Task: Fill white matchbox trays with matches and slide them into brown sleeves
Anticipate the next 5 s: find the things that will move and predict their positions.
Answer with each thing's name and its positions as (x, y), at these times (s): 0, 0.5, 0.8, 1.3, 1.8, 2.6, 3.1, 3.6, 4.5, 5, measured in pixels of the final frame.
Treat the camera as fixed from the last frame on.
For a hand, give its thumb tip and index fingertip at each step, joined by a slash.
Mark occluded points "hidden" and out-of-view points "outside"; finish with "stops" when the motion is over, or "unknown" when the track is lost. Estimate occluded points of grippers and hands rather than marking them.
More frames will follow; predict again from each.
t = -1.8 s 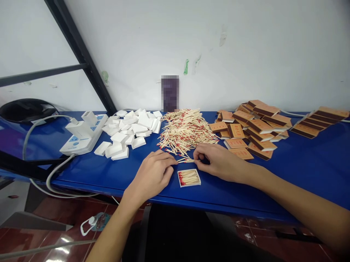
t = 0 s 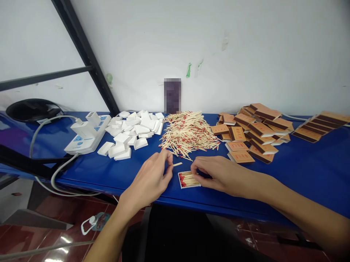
white matchbox tray: (189, 180) (189, 180) (189, 179) (190, 179) (191, 179) (192, 180) (192, 178) (195, 179) (248, 166) hidden
brown matchbox sleeve: (241, 156) (241, 156) (241, 156) (240, 157) (222, 180) (213, 184) (211, 182) (205, 181) (262, 172) (329, 128)
single match: (177, 164) (188, 174) hidden hidden hidden hidden hidden hidden hidden hidden
left hand: (171, 166)/(172, 167) (182, 174)/(184, 175) (185, 183)/(186, 174) (187, 186)/(195, 179) (188, 186)/(197, 172) (189, 186)/(191, 175) (189, 186)/(198, 177) (196, 188)/(206, 168) (162, 159)/(166, 147) (136, 150)/(137, 144)
right hand: (195, 175)/(198, 179) (197, 174)/(201, 175) (198, 168)/(203, 172) (248, 166)/(238, 155) (221, 185)/(215, 174) (211, 189)/(205, 180) (211, 185)/(205, 176) (204, 185)/(198, 175) (256, 178)/(243, 170) (316, 133)/(315, 126)

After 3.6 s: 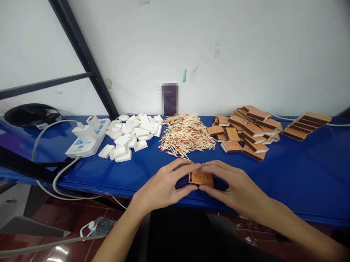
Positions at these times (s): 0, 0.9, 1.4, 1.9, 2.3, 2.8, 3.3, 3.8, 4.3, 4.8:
white matchbox tray: (194, 178) (242, 164) hidden hidden hidden hidden hidden hidden hidden hidden
brown matchbox sleeve: (202, 178) (254, 169) (313, 128) (296, 126) (294, 129) (296, 131) stops
white matchbox tray: (141, 146) (141, 146) (141, 146) (141, 146) (141, 146) (141, 146) (143, 147) (184, 180) stops
left hand: (195, 186)/(204, 167) (163, 160)/(166, 148) (137, 151)/(138, 146) (137, 152)/(143, 146) (134, 153)/(140, 149) (145, 152)/(147, 144) (143, 153)/(147, 146) (184, 185)/(188, 188) (188, 194)/(188, 191) (170, 164)/(162, 178)
right hand: (202, 183)/(196, 174) (249, 175)/(237, 168) (303, 133)/(302, 127) (289, 132)/(287, 130) (286, 131)/(286, 125) (237, 161)/(228, 160) (188, 161)/(185, 157) (191, 159)/(190, 163) (194, 162)/(192, 168) (199, 169)/(195, 175)

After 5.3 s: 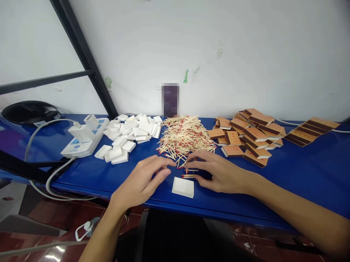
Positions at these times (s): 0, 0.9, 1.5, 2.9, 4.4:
bunch of red-tipped matches: (188, 176) (190, 175) (189, 172) (185, 166) (184, 167)
left hand: (169, 170)/(176, 168) (181, 195)/(185, 183) (175, 170)/(174, 173) (174, 169)/(179, 161) (175, 169)/(180, 164)
right hand: (196, 175)/(184, 170) (193, 164)/(193, 168) (193, 173)/(190, 172) (188, 168)/(182, 165) (187, 168)/(182, 163)

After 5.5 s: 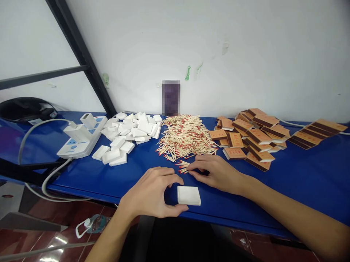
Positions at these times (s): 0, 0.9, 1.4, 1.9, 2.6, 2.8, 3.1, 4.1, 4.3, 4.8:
bunch of red-tipped matches: (184, 167) (186, 175) stops
left hand: (185, 205)/(182, 188) (175, 174)/(182, 169) (174, 176)/(184, 174) (175, 175)/(180, 176) (179, 175)/(178, 178) (179, 175)/(178, 178) (177, 173)/(181, 173) (174, 171)/(181, 162) stops
right hand: (191, 170)/(187, 172) (190, 174)/(186, 173) (190, 175)/(184, 170) (190, 174)/(185, 171) (191, 173)/(189, 176) (191, 174)/(189, 178) (192, 172)/(189, 173) (194, 164)/(193, 168) (195, 164)/(195, 168) (207, 162)/(209, 165)

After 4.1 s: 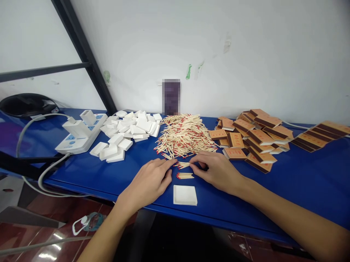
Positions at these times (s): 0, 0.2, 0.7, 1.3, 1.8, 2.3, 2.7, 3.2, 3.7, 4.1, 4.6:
left hand: (171, 170)/(178, 161) (171, 170)/(179, 162) (172, 170)/(179, 163) (171, 170)/(178, 163) (170, 169)/(176, 163) (170, 169)/(177, 166) (171, 170)/(179, 166) (174, 171)/(180, 165) (180, 176)/(178, 172) (178, 175)/(175, 174) (177, 175)/(173, 176)
right hand: (192, 164)/(191, 167) (193, 164)/(193, 168) (205, 162)/(207, 165) (208, 163)/(209, 165) (201, 163)/(197, 162) (193, 165)/(193, 168) (192, 172)/(186, 165) (189, 175)/(183, 174) (185, 174)/(179, 176) stops

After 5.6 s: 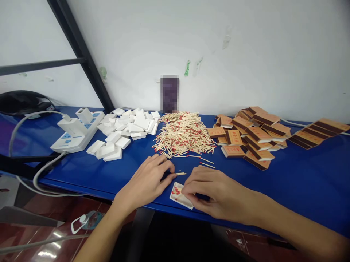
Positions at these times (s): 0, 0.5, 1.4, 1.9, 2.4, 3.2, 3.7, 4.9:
white matchbox tray: (181, 195) (185, 192) (183, 186) (181, 183) (180, 182) (181, 180) (182, 178) (183, 181)
bunch of red-tipped matches: (179, 193) (184, 194) (186, 186) (181, 183) (180, 182) (181, 180) (182, 180) (186, 188)
left hand: (175, 174)/(172, 176) (171, 171)/(169, 174) (176, 186)/(177, 187) (182, 193)/(178, 182) (180, 190)/(179, 184) (183, 188)/(181, 179) (183, 184)/(183, 176) (186, 190)/(182, 186)
right hand: (187, 193)/(185, 201) (185, 200)/(182, 199) (190, 192)/(190, 182) (187, 191)/(194, 188) (187, 186)/(189, 186) (187, 186)/(184, 179) (192, 176)/(189, 177) (191, 183)/(194, 185)

